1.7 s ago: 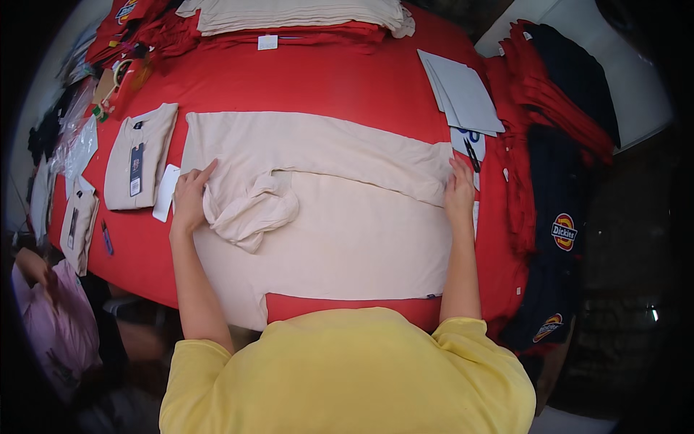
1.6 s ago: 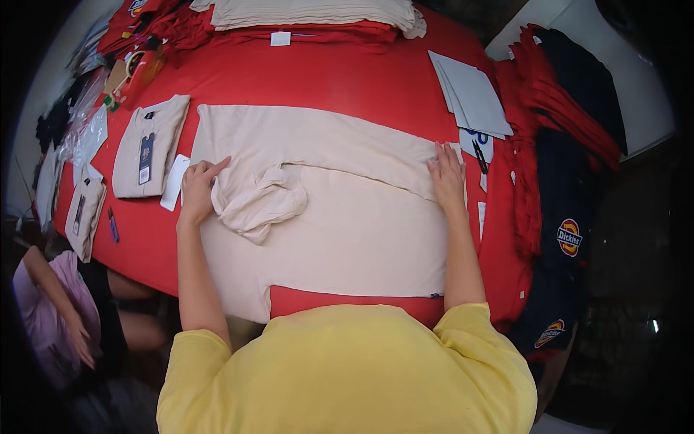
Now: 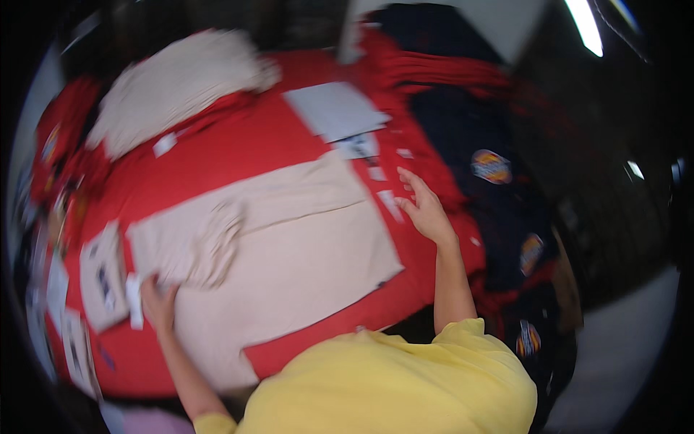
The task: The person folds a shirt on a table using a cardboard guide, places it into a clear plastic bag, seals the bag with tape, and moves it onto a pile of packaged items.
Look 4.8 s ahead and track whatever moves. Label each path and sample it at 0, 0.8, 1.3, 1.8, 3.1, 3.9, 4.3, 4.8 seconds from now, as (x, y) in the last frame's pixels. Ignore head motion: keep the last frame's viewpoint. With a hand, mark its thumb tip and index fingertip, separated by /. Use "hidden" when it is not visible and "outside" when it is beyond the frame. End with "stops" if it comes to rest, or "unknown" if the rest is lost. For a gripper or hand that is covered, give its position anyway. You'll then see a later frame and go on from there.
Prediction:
cream long-sleeve shirt: (260, 255) (366, 239) (261, 253) (254, 257) (270, 227) (258, 260) (260, 259) (256, 269)
yellow plastic box: hidden hidden hidden (499, 54) hidden (42, 299) stops
yellow lid with printed label: hidden hidden hidden outside hidden (53, 279) stops
brown cardboard sheet: hidden hidden hidden hidden (267, 156) (287, 140) (327, 55) (344, 112)
left hand: (172, 285)/(154, 274) (337, 310)/(304, 289) (180, 277)/(164, 269) (185, 270)/(174, 265) (173, 282)/(157, 274) (181, 287)/(166, 267) (179, 292)/(164, 272) (180, 285)/(164, 267)

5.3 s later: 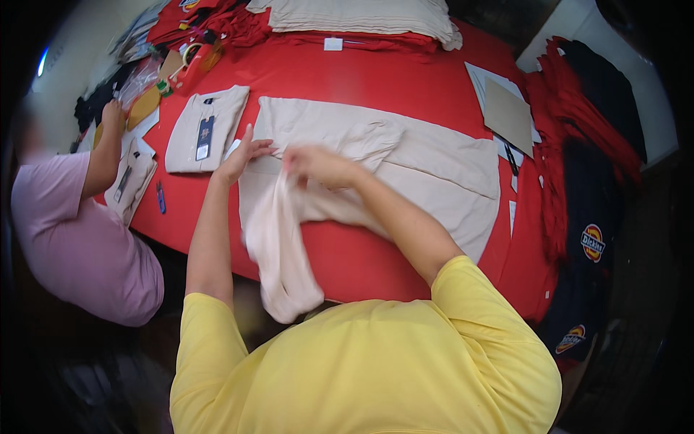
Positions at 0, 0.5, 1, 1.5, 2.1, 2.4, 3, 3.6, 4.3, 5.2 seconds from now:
cream long-sleeve shirt: (363, 179) (380, 156) (384, 156) (367, 155) (343, 153) (347, 156) (352, 153) (376, 158) (352, 150) (330, 145)
left hand: (252, 127)/(271, 142) (282, 143)/(273, 129) (279, 126)/(276, 121) (277, 141)/(272, 134) (280, 141)/(273, 133) (283, 138)/(276, 127) (273, 140)/(276, 129) (304, 143)/(313, 133) (375, 149)/(379, 133) (398, 124)/(394, 121)
right hand: (289, 173)/(288, 175) (455, 257)/(459, 247) (465, 162)/(467, 155) (484, 161)/(487, 157) (466, 123)/(473, 116) (334, 62)/(345, 55) (421, 147)/(422, 137) (489, 180)/(512, 182) (375, 176)/(389, 155) (405, 165)/(398, 159)

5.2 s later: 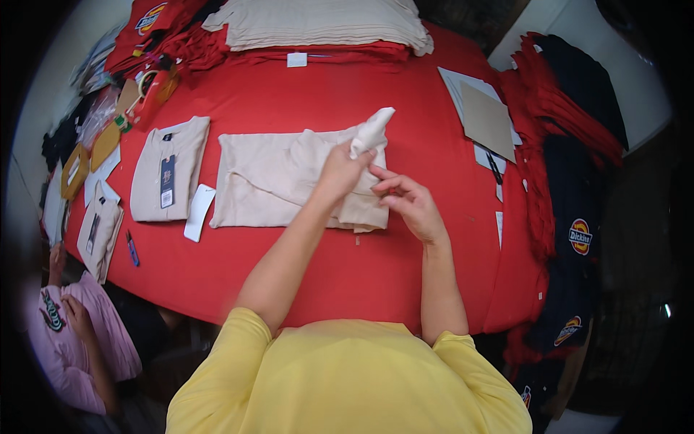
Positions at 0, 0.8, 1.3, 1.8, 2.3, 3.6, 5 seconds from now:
cream long-sleeve shirt: (301, 179) (331, 199) (357, 205) (355, 207) (354, 212) (358, 221) (349, 235)
left hand: (375, 150)/(369, 144) (295, 218)/(285, 222) (315, 242)/(302, 229) (317, 256)/(308, 252) (323, 266)/(317, 264) (314, 264)/(312, 261) (311, 167)/(313, 164)
right hand: (387, 196)/(378, 189) (374, 165)/(383, 142) (323, 187)/(329, 152) (410, 242)/(411, 236) (409, 239)/(409, 243) (414, 241)/(417, 240) (397, 171)/(396, 174)

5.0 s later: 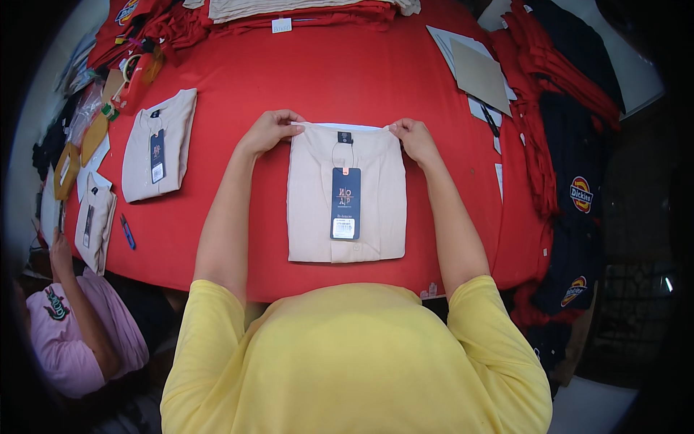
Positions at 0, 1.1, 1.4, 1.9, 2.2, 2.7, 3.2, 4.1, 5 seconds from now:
left hand: (301, 127)/(303, 124) outside outside outside outside outside outside (108, 159)/(106, 157) (59, 146)/(58, 137)
right hand: (390, 125)/(389, 129) (359, 199)/(360, 185) (363, 195)/(362, 183) (360, 198)/(357, 188) (383, 291)/(361, 261) unknown

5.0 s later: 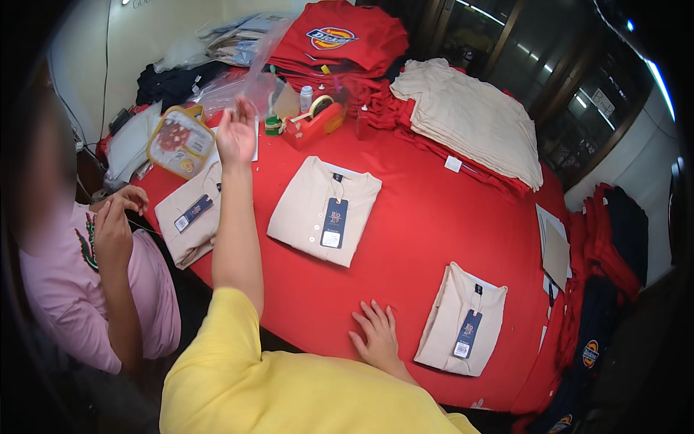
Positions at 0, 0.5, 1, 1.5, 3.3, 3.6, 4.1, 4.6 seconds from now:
clear plastic bag: (252, 81) (433, 259) (442, 336) (414, 420) (421, 393) (427, 381) (444, 379) (451, 360)
left hand: (224, 111)/(231, 104) (394, 328)/(391, 329) (417, 369)/(409, 348) (388, 406)/(411, 397) (412, 337)/(409, 336) (423, 321)/(420, 317) (426, 326)/(424, 322) (426, 304)/(426, 302)
right hand: (353, 332)/(357, 314) (458, 235)/(448, 219) (457, 287)/(449, 287) (439, 400)/(434, 386) (469, 369)/(472, 368) (471, 365)/(472, 363) (482, 350)/(484, 347) (485, 330)/(485, 327)

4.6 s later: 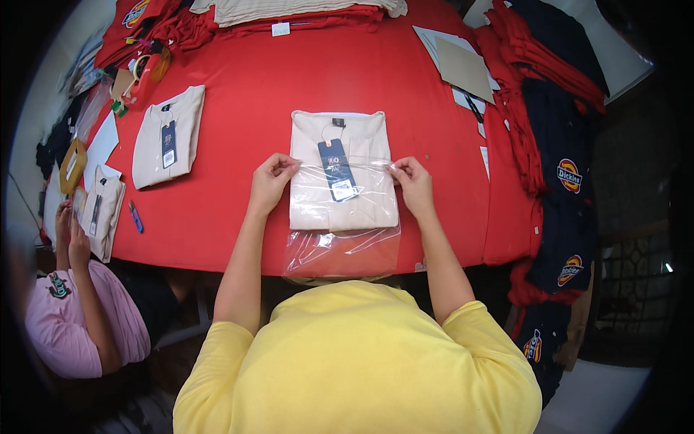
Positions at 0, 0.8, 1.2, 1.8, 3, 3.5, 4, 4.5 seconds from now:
clear plastic bag: (343, 219) (344, 204) (346, 192) (345, 193) (344, 191) (347, 185) (340, 204) (342, 203)
black thread snips: (475, 110) (475, 110) (471, 101) (379, 134) (379, 138) (432, 102) (448, 103) (448, 103)
left hand: (296, 170)/(295, 167) (360, 127)/(363, 117) (365, 148)/(364, 140) (364, 152)/(358, 141) (360, 136)/(357, 136) (365, 130)/(361, 129) (278, 179)/(271, 172) (301, 163)/(296, 158)
right hand: (392, 171)/(392, 168) (438, 116)/(437, 114) (471, 108)/(472, 105) (372, 146)/(372, 142) (374, 149)/(379, 144) (428, 106)/(438, 103) (384, 175)/(385, 161) (385, 160)/(391, 154)

